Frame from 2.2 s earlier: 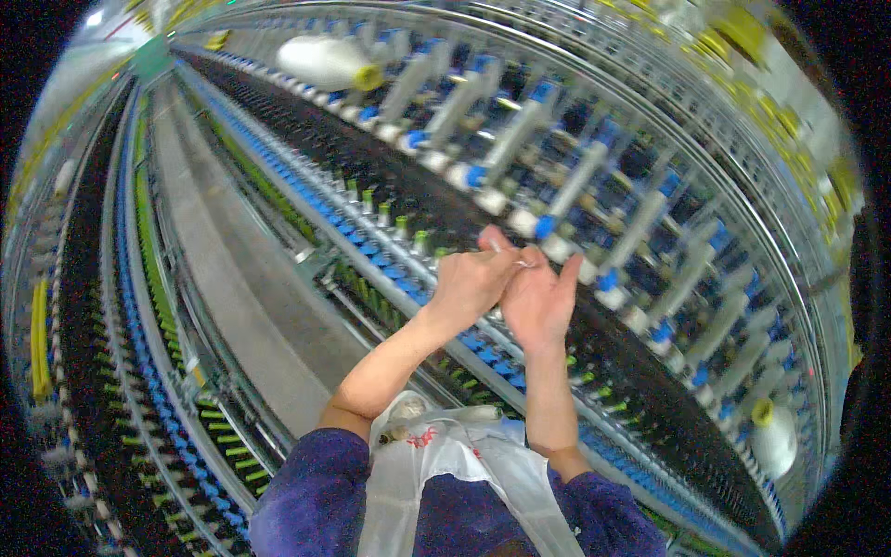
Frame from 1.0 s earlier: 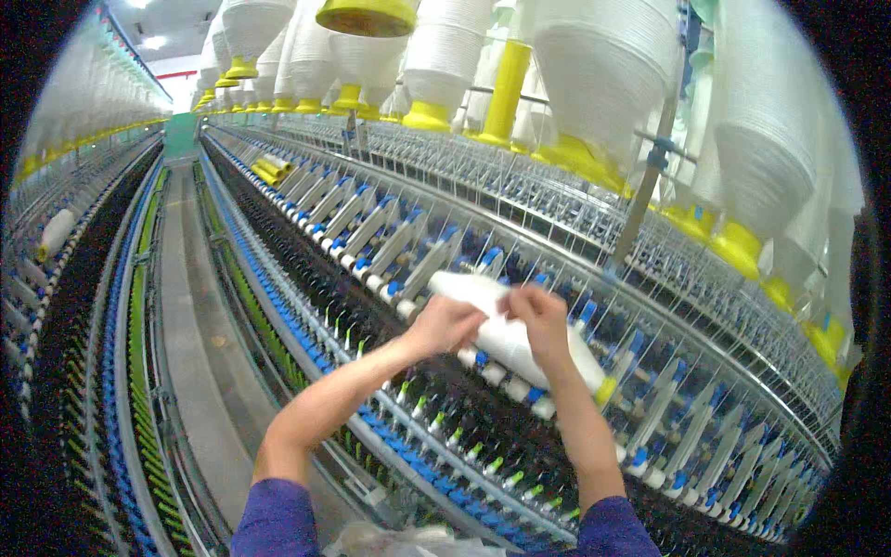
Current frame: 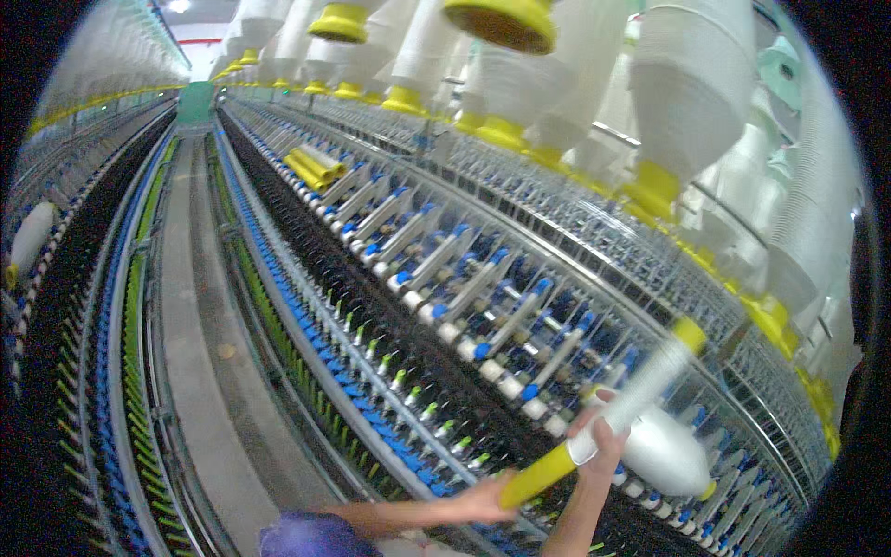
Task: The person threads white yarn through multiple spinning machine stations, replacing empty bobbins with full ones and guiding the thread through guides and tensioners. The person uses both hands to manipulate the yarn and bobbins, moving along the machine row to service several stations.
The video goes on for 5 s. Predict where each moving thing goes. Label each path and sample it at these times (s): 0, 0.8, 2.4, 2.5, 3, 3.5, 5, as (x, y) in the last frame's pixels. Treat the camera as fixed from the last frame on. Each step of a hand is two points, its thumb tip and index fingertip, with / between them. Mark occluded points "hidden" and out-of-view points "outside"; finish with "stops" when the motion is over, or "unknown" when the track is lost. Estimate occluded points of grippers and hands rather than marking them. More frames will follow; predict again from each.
full white roving bobbin: (660, 448) (660, 448) (660, 448) (660, 448) (660, 448) (660, 448) (778, 192)
yellow bobbin tube: (606, 415) (551, 463) (552, 438) (543, 447) (462, 314) stops
wad of leftover white roving: (643, 386) (638, 416) (648, 389) (641, 387) (558, 415) hidden hidden
left hand: (536, 524)/(544, 492) (488, 515)/(498, 500) (486, 484)/(504, 468) (480, 494)/(500, 482) (510, 376)/(525, 370) outside (769, 161)/(761, 136)
right hand: (607, 426)/(602, 390) (650, 433)/(627, 385) (622, 395)/(656, 375) (616, 396)/(647, 370) (526, 438)/(551, 414) (669, 502)/(676, 497) (729, 254)/(756, 253)

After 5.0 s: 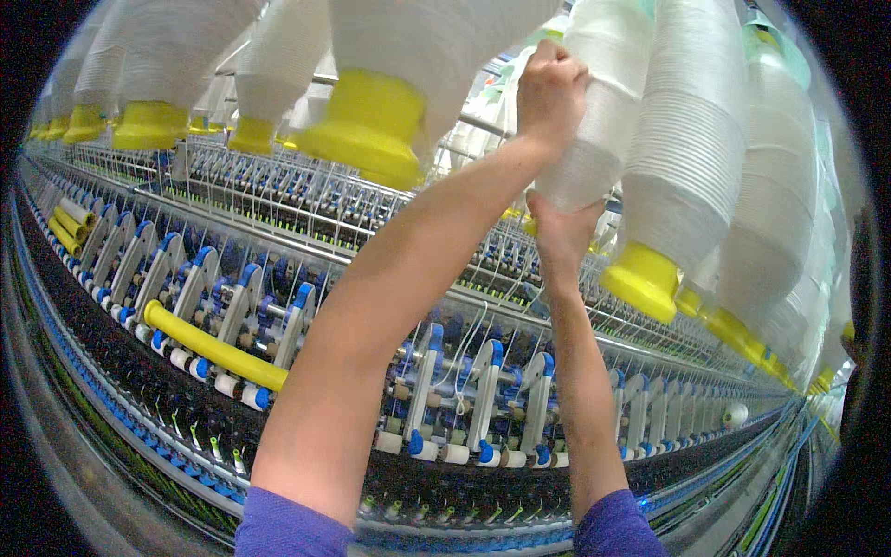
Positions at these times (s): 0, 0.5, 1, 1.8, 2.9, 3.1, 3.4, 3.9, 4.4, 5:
full white roving bobbin: (596, 111) (575, 132) (578, 142) hidden hidden hidden hidden hidden hidden hidden
white roving strand: hidden hidden hidden (437, 350) (420, 394) (362, 426) (254, 366) (400, 398) (403, 460) hidden
left hand: (587, 74)/(574, 46) (537, 207)/(547, 184) (464, 314)/(463, 303) (415, 335)/(425, 345) (398, 427)/(396, 427) (312, 444)/(298, 442) (178, 336)/(196, 346) (409, 382)/(398, 380) (388, 425)/(394, 456) outside
right hand: (535, 194)/(573, 185) (564, 183)/(551, 178) (510, 211)/(508, 212) (522, 255)/(495, 263) (453, 368)/(457, 368) (438, 367)/(441, 371) (434, 370)/(437, 373) (434, 379)/(437, 379) (450, 407)/(454, 408) outside

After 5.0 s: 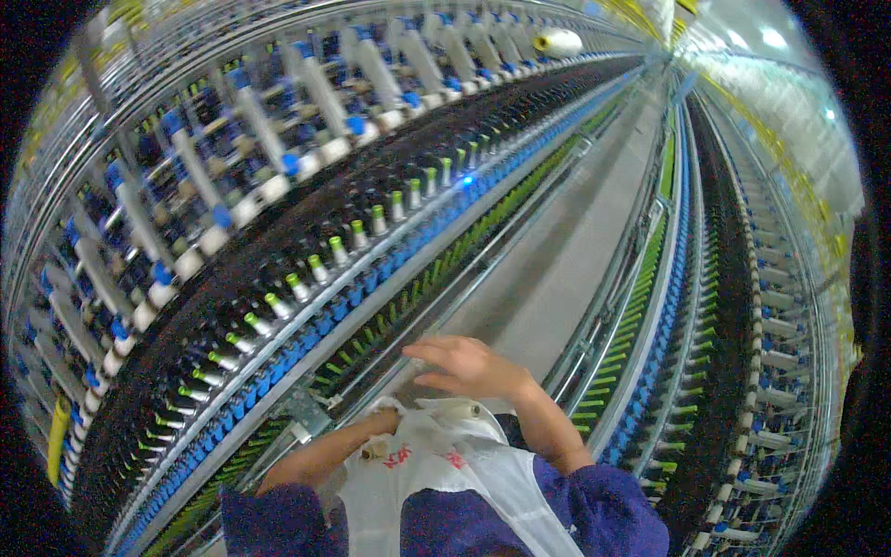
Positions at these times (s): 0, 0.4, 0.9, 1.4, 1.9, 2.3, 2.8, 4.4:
green spindle tube with white yarn: hidden hidden hidden (471, 147) (467, 147) (464, 147) (509, 98) (482, 200)
left hand: (410, 425)/(402, 432) (501, 352)/(496, 356) (450, 84)/(445, 82) (424, 91)/(419, 90) (479, 116)/(470, 110) (459, 149)/(449, 150) (515, 117)/(477, 109) (476, 218)/(467, 207)
right hand: (422, 382)/(406, 347) (540, 282)/(531, 266) (565, 198)/(559, 195) (549, 173)/(541, 175) (524, 181)/(512, 180) (518, 173)/(506, 169) (518, 127)/(517, 142) (509, 105)/(508, 106)

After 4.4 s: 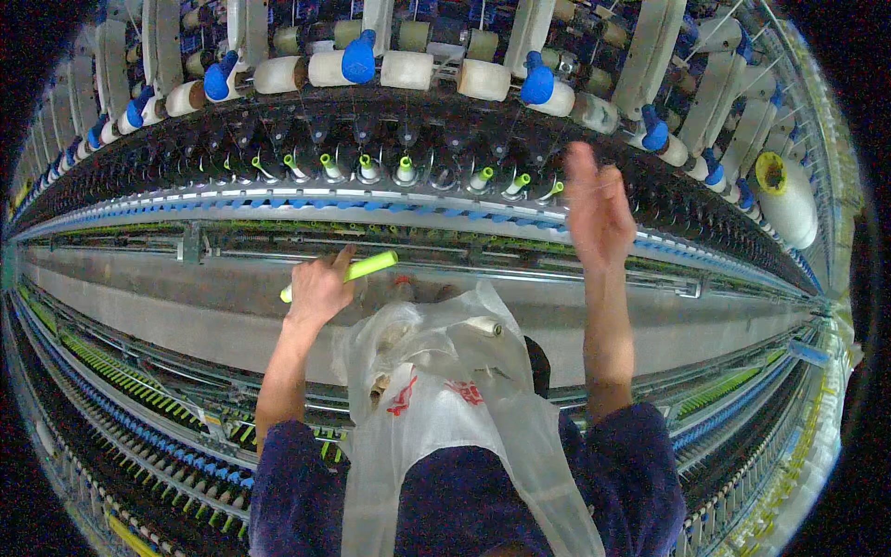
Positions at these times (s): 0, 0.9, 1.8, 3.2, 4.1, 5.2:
green spindle tube with white yarn: (338, 276) (293, 285) (291, 261) (430, 185) hidden hidden
left hand: (343, 274)/(348, 252) (300, 284)/(307, 264) (295, 228)/(295, 224) (437, 203)/(439, 186) (503, 232)/(503, 214) (737, 326)/(739, 321)
right hand: (581, 187)/(577, 186) (592, 196)/(588, 189) (461, 206)/(454, 184) (443, 209)/(445, 203) (551, 312)/(556, 313) (661, 382)/(661, 381)

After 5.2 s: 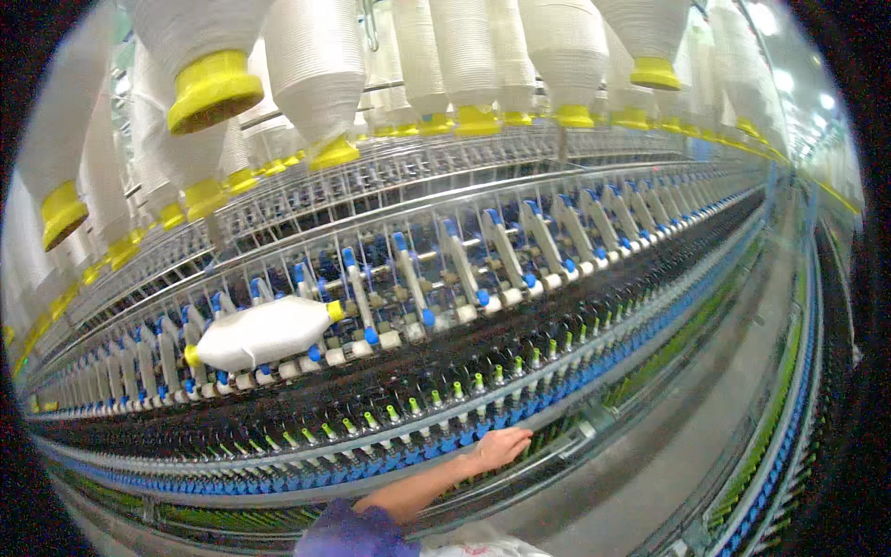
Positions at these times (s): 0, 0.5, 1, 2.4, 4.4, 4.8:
yellow bobbin tube: hidden hidden (350, 253) (570, 315) (482, 278) (482, 278)
wad of leftover white roving: hidden hidden hidden (616, 243) (443, 432) hidden
left hand: (527, 443)/(529, 434) (354, 180)/(349, 178) (317, 169)/(316, 159) (543, 393)/(557, 371) (453, 429)/(455, 427) (415, 512)/(415, 501)
right hand: (602, 552)/(607, 549) (385, 198)/(402, 163) (326, 154)/(315, 157) (644, 231)/(601, 218) (482, 387)/(468, 374) (231, 435)/(228, 435)

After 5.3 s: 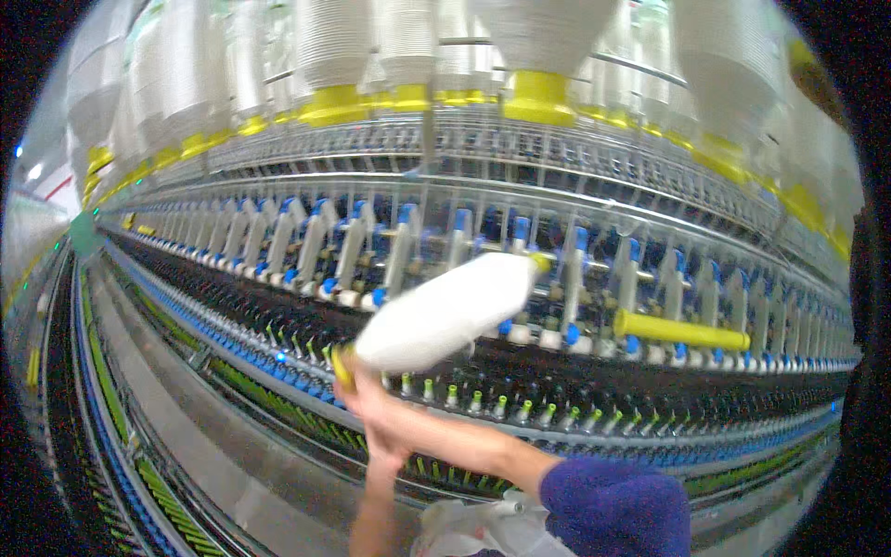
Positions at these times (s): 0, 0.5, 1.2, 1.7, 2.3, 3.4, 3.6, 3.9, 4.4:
full white roving bobbin: (443, 313) (545, 336) (631, 16) (633, 45) (620, 71) hidden hidden hidden hidden
left hand: (363, 414)/(405, 402) (535, 350)/(535, 329) (638, 61)/(606, 27) (561, 84)/(552, 58) (606, 78)/(603, 67) (564, 241)/(568, 249) (580, 261)/(581, 271) (588, 283)/(582, 294) (577, 301)/(574, 302)
right hand: (347, 360)/(349, 354) (530, 457)/(546, 416) (616, 98)/(620, 77) (623, 107)/(641, 95) (643, 64)/(621, 56) (631, 176)/(614, 197) (589, 244)/(586, 256) (585, 246)/(587, 253) (593, 258)/(599, 259)

